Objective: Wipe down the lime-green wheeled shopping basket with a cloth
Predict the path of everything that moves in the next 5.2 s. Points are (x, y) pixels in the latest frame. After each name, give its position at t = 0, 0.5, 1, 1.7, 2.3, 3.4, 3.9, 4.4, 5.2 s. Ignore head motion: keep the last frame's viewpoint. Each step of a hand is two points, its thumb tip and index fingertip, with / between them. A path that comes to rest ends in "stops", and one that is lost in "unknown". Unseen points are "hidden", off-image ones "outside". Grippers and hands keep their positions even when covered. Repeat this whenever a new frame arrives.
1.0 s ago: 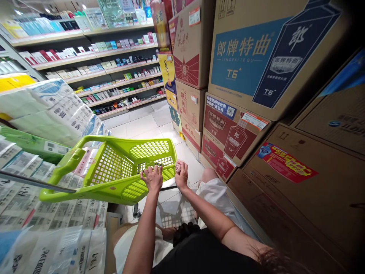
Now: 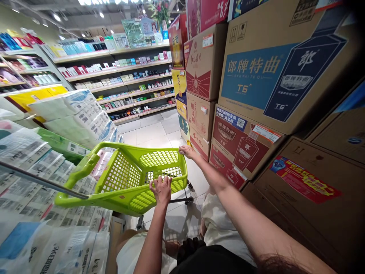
lime-green wheeled shopping basket: (137, 175) (138, 173) (138, 171) (142, 172) (148, 167) stops
small pinkish cloth: (182, 151) (186, 172) (186, 169) (180, 169) (173, 166) (156, 173) (154, 184) (157, 185) (191, 164)
left hand: (170, 178)/(169, 181) (172, 174)/(170, 175) (163, 175)/(164, 178) (158, 176)/(159, 174) (154, 181)/(156, 173) (126, 192)/(122, 183) (142, 174)/(138, 168) (147, 172)/(149, 172) (159, 169)/(159, 174)
right hand: (186, 143)/(184, 150) (190, 174)/(182, 170) (189, 173)/(181, 168) (184, 172)/(177, 165) (180, 171)/(172, 165) (159, 178)/(149, 173) (155, 185)/(149, 180) (158, 186)/(153, 180) (192, 167)/(188, 161)

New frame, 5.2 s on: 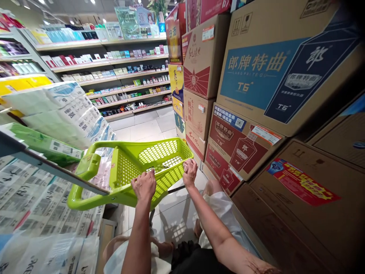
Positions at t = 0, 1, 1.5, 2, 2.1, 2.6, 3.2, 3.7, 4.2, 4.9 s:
lime-green wheeled shopping basket: (143, 169) (142, 169) (144, 172) (144, 174) (144, 174) (144, 176) (142, 176) (144, 177) (142, 179) (139, 177)
small pinkish cloth: (187, 165) (193, 160) (193, 167) (195, 164) (194, 158) (192, 164) (187, 162) (185, 164) (180, 173) (177, 172)
left hand: (153, 171)/(154, 176) (163, 170)/(158, 175) (167, 170)/(162, 176) (170, 170)/(165, 176) (171, 171)/(165, 177) (170, 172)/(167, 176) (163, 181)/(168, 172) (164, 181)/(167, 171) (158, 181)/(161, 174) (158, 184)/(160, 174)
right hand: (189, 169)/(184, 162) (193, 165)/(195, 160) (194, 165)/(196, 160) (193, 164)/(194, 160) (193, 163)/(194, 158) (189, 167)/(191, 161) (186, 167)/(187, 161) (184, 168)/(186, 162) (179, 173)/(180, 167) (175, 175)/(176, 169)

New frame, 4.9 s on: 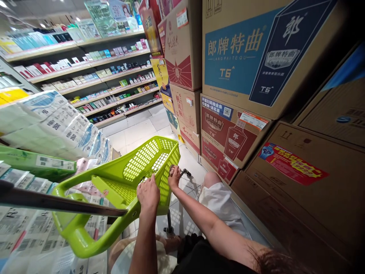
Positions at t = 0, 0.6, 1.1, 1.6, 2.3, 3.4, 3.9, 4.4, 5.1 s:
lime-green wheeled shopping basket: (131, 183) (130, 183) (130, 182) (129, 183) (129, 186) (122, 180) (120, 177) (116, 180) (109, 183)
small pinkish cloth: (172, 170) (165, 173) (166, 177) (167, 185) (166, 191) (154, 187) (154, 189) (154, 187) (144, 170)
left hand: (151, 186)/(153, 176) (147, 189)/(150, 181) (150, 196)/(151, 183) (150, 197)/(150, 184) (126, 216)/(128, 203) (92, 219)/(109, 217) (112, 206)/(123, 205) (118, 205)/(131, 199) (126, 203)/(135, 199)
right hand: (171, 174)/(171, 167) (166, 178)/(164, 171) (166, 180)/(165, 175) (166, 188)/(166, 181) (166, 191)/(165, 183) (157, 193)/(151, 188) (151, 193)/(148, 185) (151, 193)/(151, 182) (147, 179)/(138, 173)

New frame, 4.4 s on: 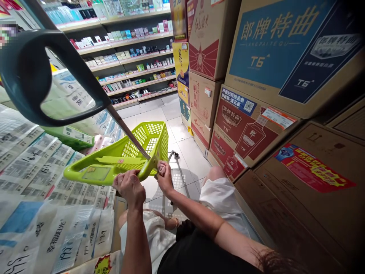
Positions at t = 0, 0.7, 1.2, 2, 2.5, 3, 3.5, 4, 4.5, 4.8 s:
lime-green wheeled shopping basket: (131, 154) (125, 155) (127, 155) (125, 159) (127, 155) (132, 156) (132, 154) (131, 153) (133, 153) (135, 153)
small pinkish cloth: (162, 168) (155, 151) (155, 154) (155, 158) (164, 157) (171, 153) (175, 155) (164, 148) (170, 144) (168, 148)
left hand: (133, 175)/(142, 174) (138, 175)/(145, 174) (142, 173)/(148, 166) (139, 173)/(146, 171) (114, 172)/(114, 166) (125, 170)/(120, 164) (123, 168)/(122, 164) (126, 164)/(126, 161) (144, 161)/(140, 154) (144, 160)/(142, 154)
right hand: (158, 173)/(159, 164) (157, 159)/(149, 153) unknown

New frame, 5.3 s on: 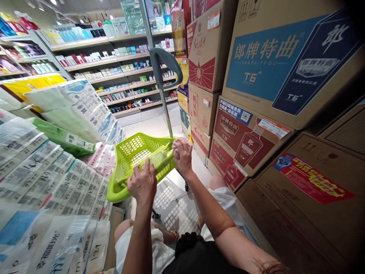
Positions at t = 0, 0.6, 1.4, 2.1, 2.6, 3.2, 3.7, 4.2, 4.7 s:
small pinkish cloth: (177, 150) (177, 152) (160, 155) (162, 159) (172, 156) (182, 146) (173, 156) (178, 154) (183, 154)
left hand: (151, 166)/(146, 160) (147, 168)/(146, 165) (144, 178)/(147, 184) (143, 177)/(151, 181) (150, 177)/(158, 176) (138, 180)/(151, 176) (146, 180)/(152, 167) (154, 180)/(157, 166) (150, 175)/(152, 168)
right hand: (177, 150)/(171, 145) (178, 153)/(172, 146) (163, 159)/(155, 158) (164, 165)/(156, 165) (175, 159)/(167, 152) (184, 154)/(177, 145) (175, 163)/(166, 162) (175, 164)/(170, 166) (184, 161)/(174, 155)

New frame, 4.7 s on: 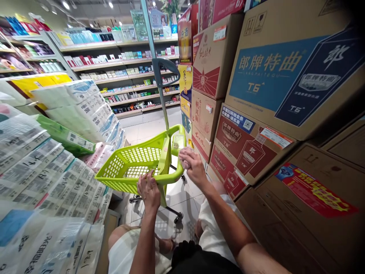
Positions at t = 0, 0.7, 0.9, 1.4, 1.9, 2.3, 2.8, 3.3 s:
lime-green wheeled shopping basket: (143, 164) (142, 167) (140, 168) (143, 170) (143, 174) (144, 176) (144, 174) (144, 172)
small pinkish cloth: (185, 158) (194, 157) (186, 165) (195, 154) (186, 167) stops
left hand: (151, 178)/(154, 171) (155, 179)/(154, 172) (154, 179)/(155, 172) (160, 180)/(161, 172) (163, 182)/(167, 171) (166, 181)/(169, 169) (169, 177)/(170, 163) (171, 170)/(171, 158)
right hand: (187, 165)/(177, 158) (188, 165)/(182, 160) (176, 173)/(169, 168) (182, 162)/(178, 156) (184, 174)/(182, 164) (184, 174)/(187, 164) (183, 171)/(188, 160) (185, 167)/(189, 159)

